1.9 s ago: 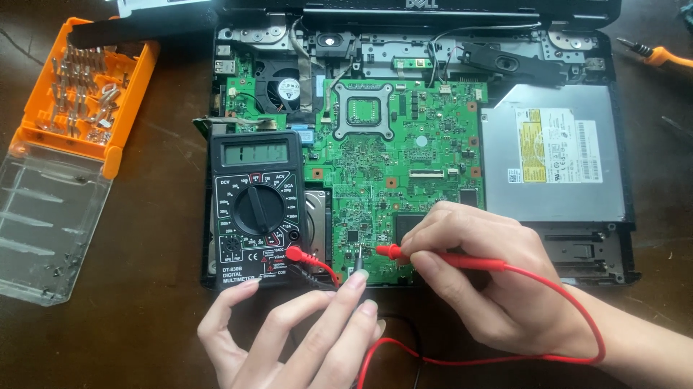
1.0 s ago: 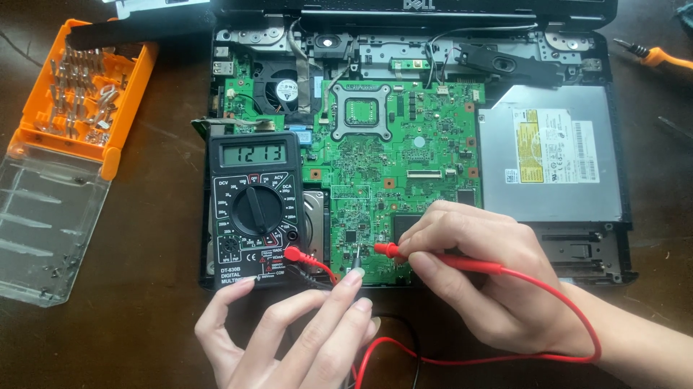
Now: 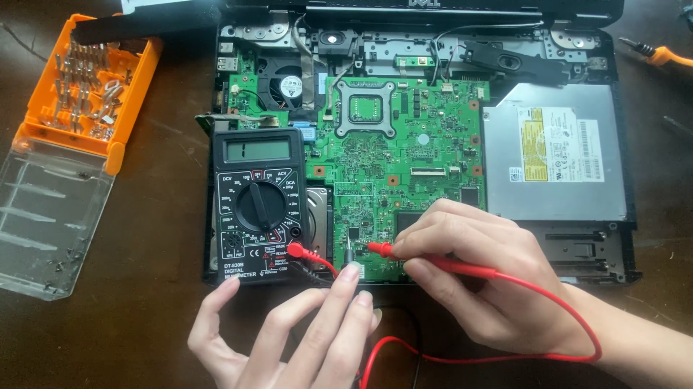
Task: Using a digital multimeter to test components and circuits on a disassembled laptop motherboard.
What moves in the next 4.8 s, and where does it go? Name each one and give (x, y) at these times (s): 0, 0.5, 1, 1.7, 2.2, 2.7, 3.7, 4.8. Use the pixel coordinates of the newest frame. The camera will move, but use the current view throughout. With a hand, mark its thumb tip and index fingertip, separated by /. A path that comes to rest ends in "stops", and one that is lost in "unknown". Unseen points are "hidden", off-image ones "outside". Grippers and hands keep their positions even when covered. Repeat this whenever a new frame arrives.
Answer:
red multimeter probe: (431, 260) (429, 266) (429, 266) (429, 266) (442, 254) (434, 251) (433, 253) (416, 267)
black multimeter probe: (351, 278) (352, 278) (352, 277) (351, 277) (358, 279) (358, 273) (358, 274) (340, 306)
left hand: (374, 300)/(364, 295) (369, 294)/(360, 294) (370, 296)/(364, 297) (371, 298)/(361, 290) (369, 299)/(369, 297) (369, 293)/(366, 288) (368, 292)/(362, 283) (354, 290)/(347, 282)
right hand: (415, 261)/(396, 255) (408, 269)/(394, 259) (409, 269)/(395, 259) (408, 269)/(394, 259) (418, 260)/(401, 253) (416, 253)/(399, 247) (415, 256)/(396, 249) (400, 271)/(388, 255)

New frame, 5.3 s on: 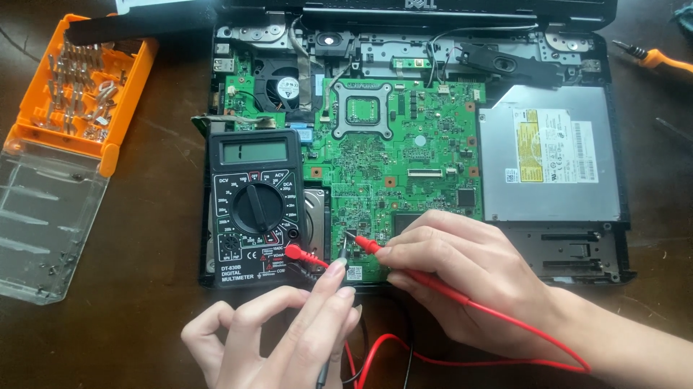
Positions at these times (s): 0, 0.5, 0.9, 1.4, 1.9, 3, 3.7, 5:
red multimeter probe: (413, 271) (413, 269) (412, 271) (413, 272) (413, 274) (432, 241) (434, 246) (491, 228)
black multimeter probe: (334, 310) (334, 309) (334, 310) (334, 309) (334, 310) (333, 297) (331, 291) (340, 304)
left hand: (346, 294)/(343, 282) (347, 294)/(345, 282) (348, 294)/(345, 284) (348, 296)/(345, 283) (347, 297)/(347, 284) (356, 268)/(352, 261) (355, 272)/(354, 268) (363, 275)/(359, 265)
right hand: (394, 279)/(386, 258) (393, 277)/(384, 259) (390, 276)/(382, 259) (393, 280)/(382, 259) (394, 278)/(382, 259) (416, 247)/(399, 236) (417, 253)/(399, 237) (458, 232)/(439, 222)

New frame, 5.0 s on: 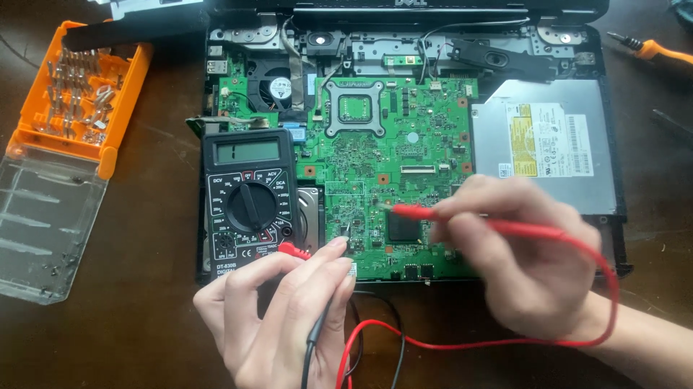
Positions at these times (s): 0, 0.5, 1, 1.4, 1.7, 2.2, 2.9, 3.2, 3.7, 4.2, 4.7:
red multimeter probe: (476, 223) (437, 227) (435, 228) (435, 232) stops
right hand: (444, 227)/(426, 218) (417, 225)/(407, 227) (414, 227)/(405, 228) (411, 233)/(401, 229) stops

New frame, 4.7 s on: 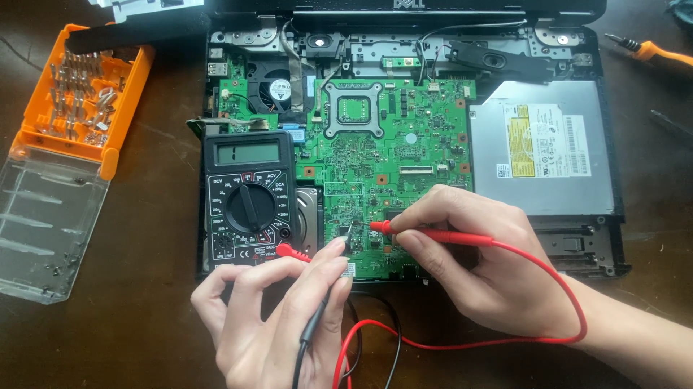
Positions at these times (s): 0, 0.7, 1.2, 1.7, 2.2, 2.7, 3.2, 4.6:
red multimeter probe: (431, 234) (445, 240) (470, 198) (473, 216) (467, 217) stops
black multimeter probe: (324, 297) (328, 310) (352, 301) (377, 303) stops
left hand: (344, 268)/(340, 255) (351, 275)/(348, 263) (364, 265)/(368, 256) (389, 277)/(395, 265) (383, 282)/(399, 264) (379, 283)/(396, 265) (389, 280)/(400, 268) (389, 283)/(398, 267)
right hand: (407, 237)/(395, 230) (416, 235)/(409, 239) (444, 196)/(438, 193) (445, 219)/(432, 212) (442, 221)/(431, 217) (436, 222)/(422, 213) (436, 224)/(421, 218) (431, 224)/(418, 218)

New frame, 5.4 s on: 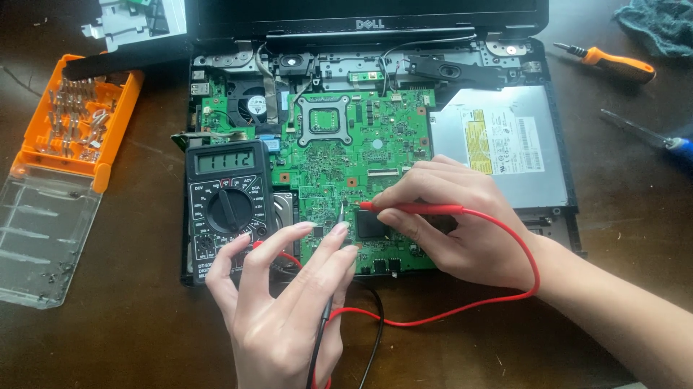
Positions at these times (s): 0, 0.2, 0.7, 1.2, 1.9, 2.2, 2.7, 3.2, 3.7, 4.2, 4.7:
red multimeter probe: (410, 207) (410, 208) (411, 208) (418, 210) (488, 132) (484, 143) (453, 205) (433, 219) (438, 224) (436, 222) (448, 217)
black multimeter probe: (332, 281) (333, 281) (333, 280) (332, 283) (333, 167) (333, 116) (383, 239) (391, 188) (392, 188) (394, 187) (411, 185)
left hand: (343, 265)/(351, 251) (343, 267)/(352, 252) (345, 264)/(352, 252) (340, 260)/(351, 252) (375, 211)/(375, 206) (377, 146)/(371, 128) (397, 183)/(389, 198) (414, 227)/(407, 205) (416, 223)/(410, 203) (420, 225)/(412, 201) (429, 224)/(424, 203)
right hand: (380, 216)/(373, 211) (381, 217)/(375, 212) (380, 217)/(375, 213) (388, 219)/(380, 210) (459, 151)/(465, 129) (462, 152)/(444, 142) (430, 200)/(429, 195) (424, 223)/(415, 212) (427, 224)/(416, 210) (429, 220)/(418, 210) (434, 218)/(432, 209)

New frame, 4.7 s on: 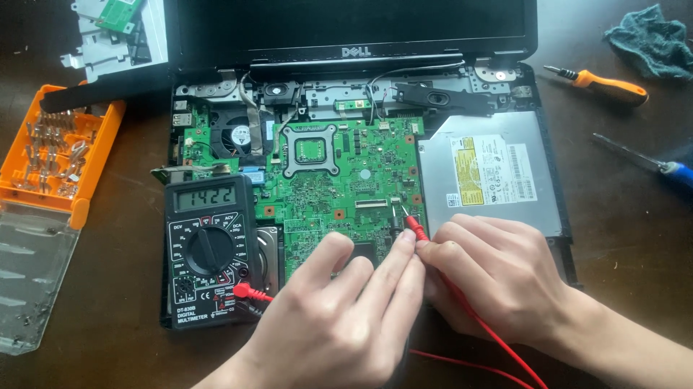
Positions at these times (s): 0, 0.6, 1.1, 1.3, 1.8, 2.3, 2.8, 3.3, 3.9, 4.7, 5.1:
red multimeter probe: (437, 266) (441, 260) (439, 259) (439, 260) (454, 261) (472, 215) (476, 209) (467, 222) (455, 236) (455, 240) (451, 243)
black multimeter probe: (397, 234) (403, 233) (401, 232) (400, 233) (403, 232) (406, 230) (405, 234) (392, 219) stops
left hand: (416, 281)/(411, 252) (410, 267)/(412, 248) (409, 270)/(412, 247) (411, 271)/(412, 246) (419, 280)/(419, 253) (416, 272)/(417, 259) (420, 270)/(415, 257) (412, 262)/(409, 248) (408, 255)/(408, 243) stops
right hand: (422, 269)/(421, 255) (426, 260)/(424, 250) (425, 258)/(426, 252) (424, 259)/(427, 253) (431, 253)/(438, 256) (449, 213)/(451, 210) (457, 204)/(456, 210) (450, 220)/(449, 213) (435, 231)/(437, 230) (435, 235)/(439, 232) (431, 235)/(440, 234)

